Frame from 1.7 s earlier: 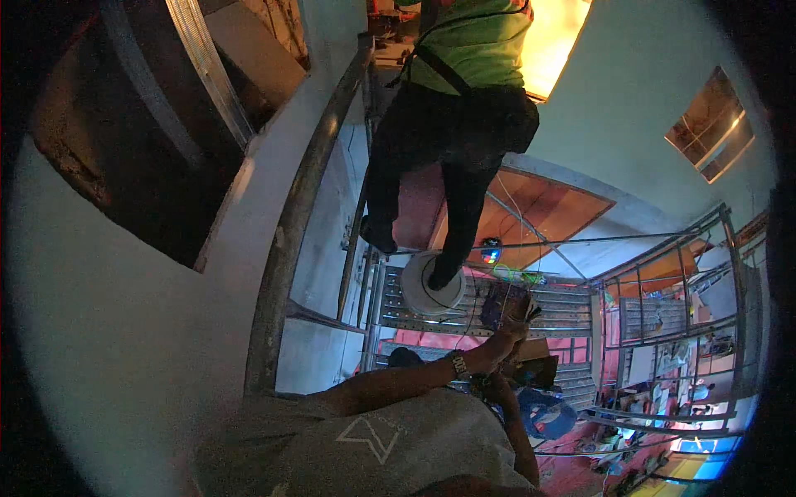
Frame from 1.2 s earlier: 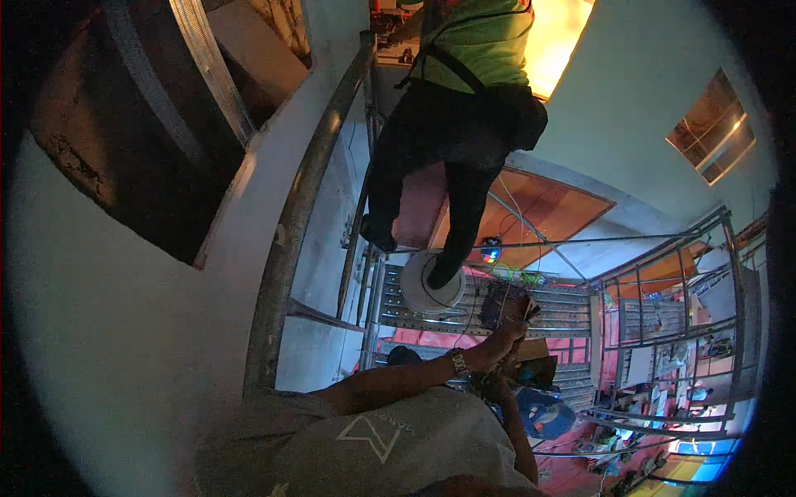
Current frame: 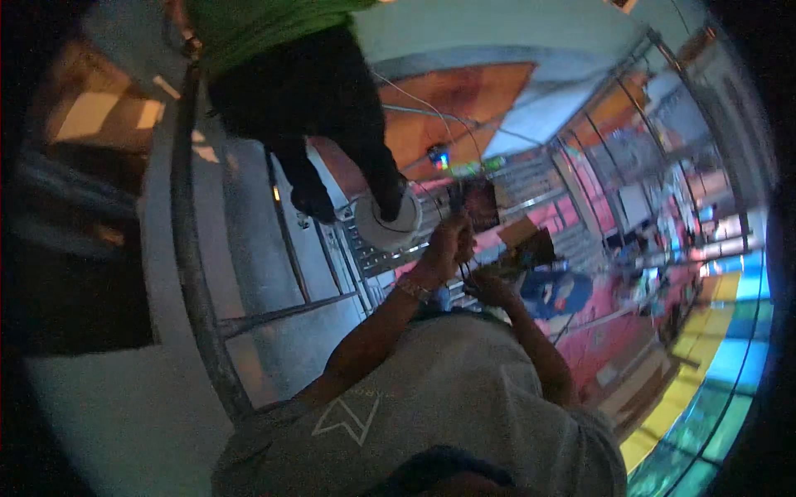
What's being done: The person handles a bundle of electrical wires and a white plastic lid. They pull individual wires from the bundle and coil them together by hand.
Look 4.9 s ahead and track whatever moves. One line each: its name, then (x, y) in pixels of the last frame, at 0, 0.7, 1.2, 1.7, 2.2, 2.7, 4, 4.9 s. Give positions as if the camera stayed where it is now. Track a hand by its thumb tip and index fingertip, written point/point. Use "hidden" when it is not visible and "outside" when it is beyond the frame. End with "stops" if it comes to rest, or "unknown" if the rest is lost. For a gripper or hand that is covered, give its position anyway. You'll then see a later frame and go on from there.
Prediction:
bundle of electrical wires: (461, 242) (451, 238) (469, 260) (474, 253) (469, 273) (470, 261) (393, 273) (482, 274)
left hand: (467, 213)/(470, 228) (459, 204)/(463, 220) (474, 218)/(476, 233) (480, 219)/(483, 236) (483, 244)/(483, 257) (479, 236)/(477, 252) (403, 240)/(404, 254) (495, 232)/(498, 255)
right hand: (466, 288)/(472, 279) (493, 273)/(497, 247) (482, 492)/(437, 465) (517, 464)/(492, 444) (435, 180)/(432, 170) (571, 114)/(540, 86) (589, 144)/(586, 133) (531, 298)/(529, 291)

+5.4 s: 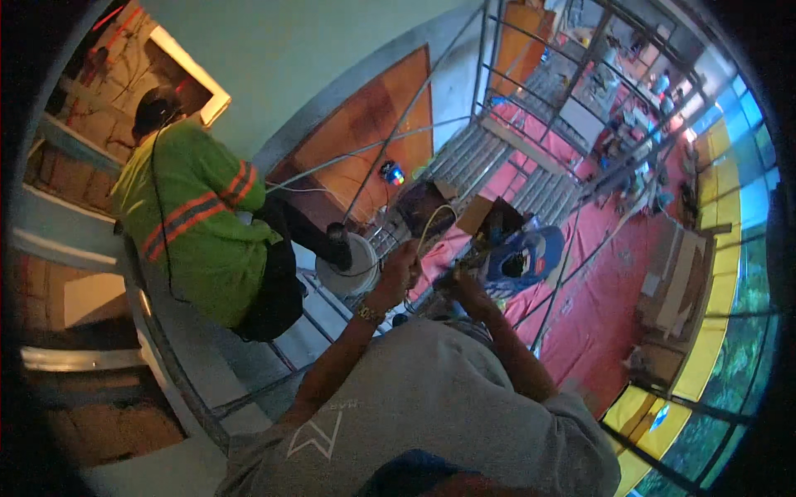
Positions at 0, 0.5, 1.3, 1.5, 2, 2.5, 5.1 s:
bundle of electrical wires: (417, 258) (408, 275) (407, 264) (401, 247) (385, 244) (375, 257) (417, 277)
left hand: (414, 244)/(415, 262) (395, 302)/(390, 302) (390, 252)/(404, 265) (386, 213)/(407, 216) (363, 195)/(375, 209) (347, 207)/(362, 223) (405, 273)/(409, 284)
right hand: (444, 286)/(437, 276) (514, 167)/(499, 166) (503, 226)/(486, 226) (473, 289)/(460, 280) (488, 318)/(479, 310) (502, 325)/(497, 323) (453, 232)/(452, 229)

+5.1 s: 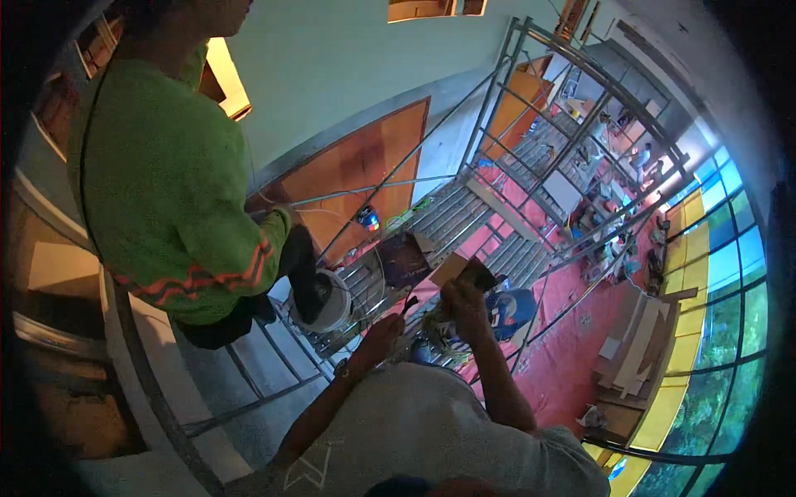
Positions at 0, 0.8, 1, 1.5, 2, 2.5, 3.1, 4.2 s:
bundle of electrical wires: (410, 321) (411, 316) (410, 314) (408, 319) (397, 311) (355, 312) (360, 310) (341, 339)
left hand: (397, 316)/(399, 326) (410, 316)/(409, 314) (406, 318)/(407, 316) (406, 329)/(405, 324) (396, 318)/(404, 314) (348, 297)/(358, 312) (350, 295)/(359, 307) (338, 308)/(340, 320)
right hand: (453, 283)/(451, 281) (423, 290)/(425, 288) (424, 289)/(421, 290) (415, 306)/(419, 303) (411, 310)/(405, 306) (368, 334)/(361, 317) (372, 349)/(366, 337) (394, 349)/(390, 338)

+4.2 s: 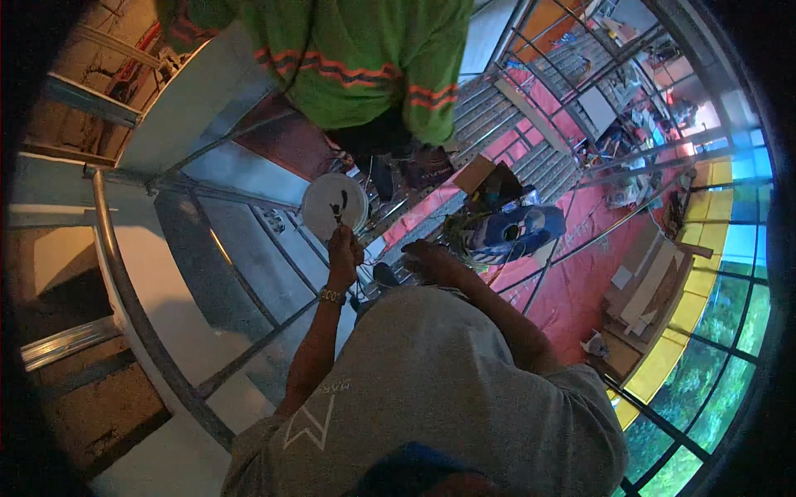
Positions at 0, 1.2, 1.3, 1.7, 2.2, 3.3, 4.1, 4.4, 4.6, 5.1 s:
bundle of electrical wires: (352, 258) (374, 252) (371, 255) (375, 264) (366, 262) (349, 273) (320, 266) (315, 268) (314, 252) (305, 218)
left hand: (347, 224)/(350, 238) (362, 222)/(365, 232) (360, 222)/(365, 234) (358, 228)/(363, 241) (351, 231)/(357, 241) (309, 225)/(317, 238) (250, 225)/(261, 236) (253, 226)/(264, 236) (251, 209)/(261, 216) (250, 172)/(258, 174)
right hand: (411, 266)/(407, 253) (433, 256)/(431, 247) (439, 258)/(437, 248) (483, 279)/(481, 274) (460, 288)/(459, 283) (438, 293)/(438, 280) (408, 265)/(403, 249) (411, 234)/(408, 231) (410, 221)/(404, 219) (401, 205)/(396, 200)

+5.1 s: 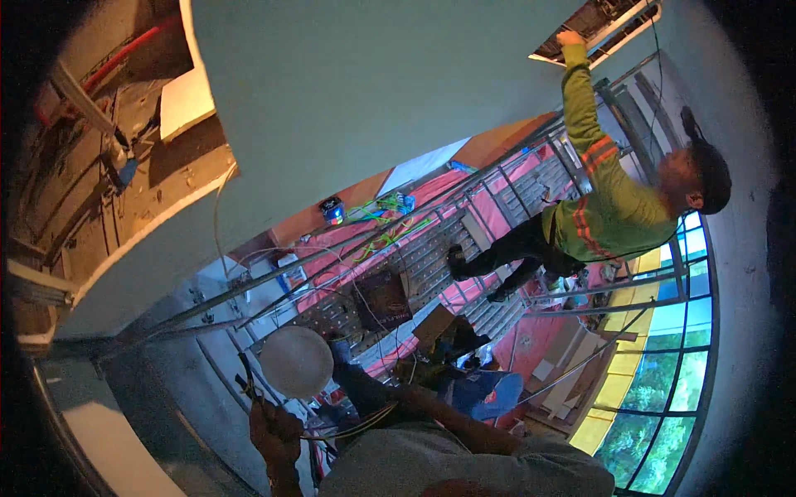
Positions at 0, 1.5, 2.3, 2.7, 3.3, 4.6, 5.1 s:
bundle of electrical wires: (311, 435) (313, 420) (285, 402) (286, 410) (286, 410) (324, 474) (370, 496)
left hand: (250, 398)/(266, 411) (249, 389)/(260, 396) (223, 373)/(238, 380) (222, 378)/(233, 375) (227, 375)/(239, 381) (282, 437)/(290, 446) (344, 465)/(348, 472)
right hand: (395, 402)/(387, 393) (403, 400)/(396, 388) (371, 392)/(365, 382) (371, 418)/(364, 409) (348, 424)/(345, 417) (386, 484)/(380, 472) outside/(425, 492)

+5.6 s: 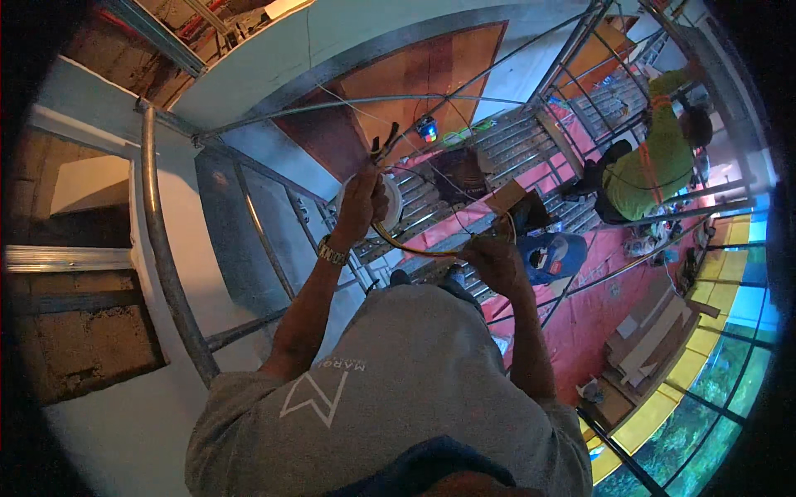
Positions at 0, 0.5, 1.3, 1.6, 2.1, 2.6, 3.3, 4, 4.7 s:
bundle of electrical wires: (393, 239) (433, 205) (417, 221) (414, 232) (411, 212) (444, 201) (463, 206) (444, 199) (460, 192)
left hand: (368, 164)/(372, 186) (425, 213)/(417, 188) (437, 219)/(427, 208) (435, 237)/(428, 219) (411, 218)/(406, 217) (444, 217)/(443, 202) (472, 206)/(472, 212) (450, 196)/(443, 206) (472, 221)/(465, 212)
right hand: (468, 254)/(471, 252) (458, 178)/(468, 172) (438, 193)/(442, 184) (428, 211)/(433, 202) (432, 210)/(440, 194) (429, 239)/(419, 231) (442, 239)/(450, 222) (469, 218)/(467, 200) (467, 182)/(474, 174)

